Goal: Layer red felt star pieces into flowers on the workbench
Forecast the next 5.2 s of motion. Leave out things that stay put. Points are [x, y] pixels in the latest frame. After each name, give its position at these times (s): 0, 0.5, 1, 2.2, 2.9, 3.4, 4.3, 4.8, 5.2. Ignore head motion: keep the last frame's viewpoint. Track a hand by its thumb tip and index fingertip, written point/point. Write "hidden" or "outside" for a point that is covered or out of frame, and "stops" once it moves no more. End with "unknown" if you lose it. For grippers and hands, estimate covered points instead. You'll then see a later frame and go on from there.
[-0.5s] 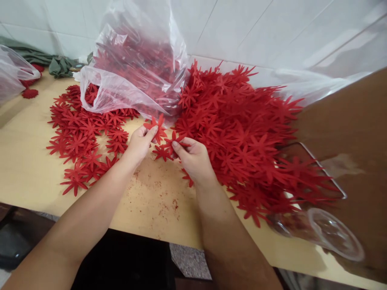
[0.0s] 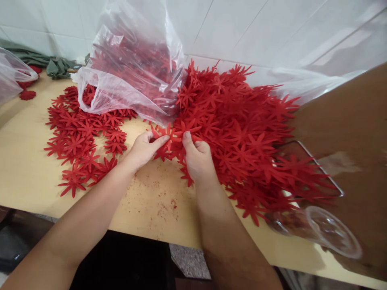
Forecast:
red felt star stack: [174, 134] [178, 135] [214, 133] hidden hidden hidden hidden hidden hidden
red felt star stack: [163, 153] [163, 153] [163, 153] [163, 153] [161, 139] [165, 137] [167, 141] [159, 136] [159, 134]
left hand: [170, 136]/[166, 140] [166, 134]/[162, 144] [157, 128]/[155, 137] [147, 125]/[150, 127] [161, 128]/[165, 133] [160, 134]/[160, 135] [170, 140]/[173, 143] [153, 126]/[154, 134] [146, 132]/[150, 122]
right hand: [186, 132]/[178, 146] [176, 136]/[175, 142] [213, 128]/[206, 137] [179, 141]/[185, 135] [161, 133]/[164, 143] [165, 137]/[163, 142] [168, 134]/[167, 145] [163, 138]/[164, 148] [166, 137]/[167, 146]

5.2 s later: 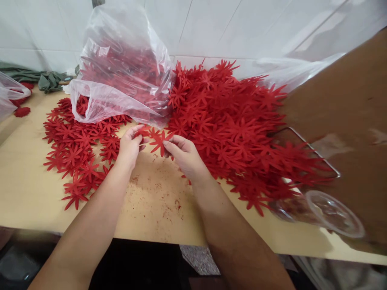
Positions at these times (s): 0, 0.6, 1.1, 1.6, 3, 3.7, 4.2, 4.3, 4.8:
red felt star stack: [155, 138] [165, 144] [166, 143] [160, 139] [161, 139] [156, 142] [167, 142] [166, 143] [141, 138]
left hand: [142, 136]/[145, 126] [168, 143]/[167, 142] [167, 139]/[165, 143] [155, 135]/[152, 138] [157, 135]/[156, 139] [152, 141]/[150, 138] [170, 141]/[165, 145] [166, 141]/[163, 146] [142, 133]/[142, 135]
right hand: [162, 141]/[164, 149] [166, 136]/[168, 148] [166, 137]/[167, 148] [160, 144]/[160, 148] [170, 137]/[177, 148] [173, 137]/[185, 134] [162, 141]/[171, 139] [161, 143]/[171, 141] [179, 132]/[183, 136]

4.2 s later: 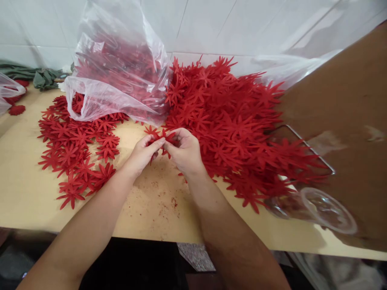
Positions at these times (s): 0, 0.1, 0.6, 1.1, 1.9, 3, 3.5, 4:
red felt star stack: [163, 140] [162, 141] [138, 137] [155, 139] [162, 140] [150, 134] [157, 141] [156, 151]
left hand: [166, 140]/[161, 144] [162, 139]/[159, 144] [139, 131]/[138, 133] [154, 134]/[154, 139] [166, 142]/[164, 142] [149, 131]/[144, 132] [156, 132]/[159, 138] [160, 145]/[162, 138]
right hand: [158, 139]/[167, 137] [157, 141]/[167, 140] [175, 130]/[179, 134] [168, 136]/[172, 135] [166, 133]/[168, 143] [169, 134]/[173, 138] [165, 136]/[167, 133] [197, 126]/[199, 122]

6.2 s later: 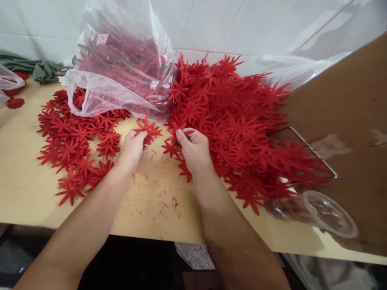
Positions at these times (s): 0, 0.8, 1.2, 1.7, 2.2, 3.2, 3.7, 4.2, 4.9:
red felt star stack: [147, 130] [160, 139] [154, 134] [154, 134] [137, 125] [149, 133] [159, 136] [169, 141] [168, 140]
left hand: [148, 133]/[149, 134] [168, 140]/[169, 137] [156, 133]/[155, 132] [153, 131]/[151, 132] [141, 126]/[140, 126] [150, 132]/[151, 129] [155, 136]/[156, 133] [177, 142]/[171, 143] [176, 144]/[168, 143]
right hand: [175, 127]/[178, 137] [171, 129]/[163, 142] [160, 137]/[159, 144] [168, 131]/[164, 139] [171, 129]/[171, 137] [170, 135]/[175, 136] [172, 132]/[176, 139] [176, 133]/[179, 139] [275, 196]/[296, 203]

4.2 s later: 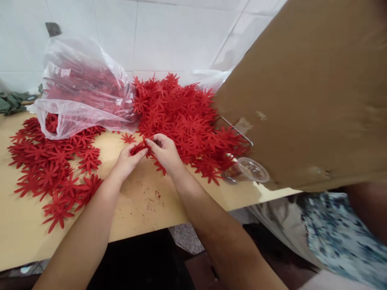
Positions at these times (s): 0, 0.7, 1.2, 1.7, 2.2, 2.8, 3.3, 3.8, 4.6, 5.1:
red felt star stack: [141, 147] [141, 147] [145, 149] [148, 150] [148, 149] [148, 151] [149, 150] [147, 153] [152, 152] [154, 150]
left hand: [147, 147]/[143, 149] [147, 149]/[142, 149] [149, 151]/[146, 153] [154, 154]/[153, 151] [154, 152]/[151, 153] [152, 150]/[148, 154] [154, 149]/[150, 153] [156, 153]/[150, 153] [157, 152]/[153, 152] [161, 169]/[149, 141]
right hand: [145, 140]/[149, 144] [226, 171]/[240, 172] [157, 153]/[158, 148] [153, 146]/[159, 156] [155, 146]/[162, 155] [154, 147]/[156, 151] [159, 144]/[164, 156] [153, 151]/[153, 160] [161, 146]/[172, 158] [146, 155]/[147, 150]

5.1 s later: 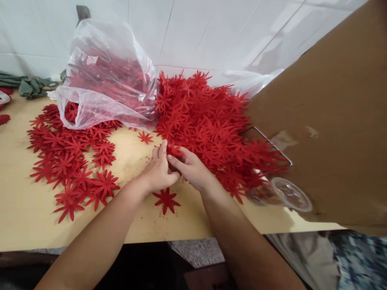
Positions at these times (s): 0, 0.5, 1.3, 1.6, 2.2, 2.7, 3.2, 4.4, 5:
red felt star stack: [174, 153] [251, 111] hidden hidden hidden hidden hidden hidden hidden
small dark red felt star: hidden [165, 152] [162, 153] [154, 138] hidden hidden hidden hidden hidden
left hand: [178, 175]/[168, 142] [158, 152]/[161, 146] [150, 147]/[154, 143] [135, 140]/[139, 136] [136, 141]/[139, 138] [135, 140]/[139, 136] [130, 142]/[133, 138] [146, 255]/[145, 219] [36, 247]/[33, 223]
right hand: [167, 157]/[166, 152] [227, 135]/[253, 115] [164, 158]/[163, 150] [152, 140]/[149, 135] [175, 131]/[170, 130] [184, 152]/[190, 136] [145, 216]/[153, 188] [250, 243]/[238, 227] [109, 207]/[106, 177]

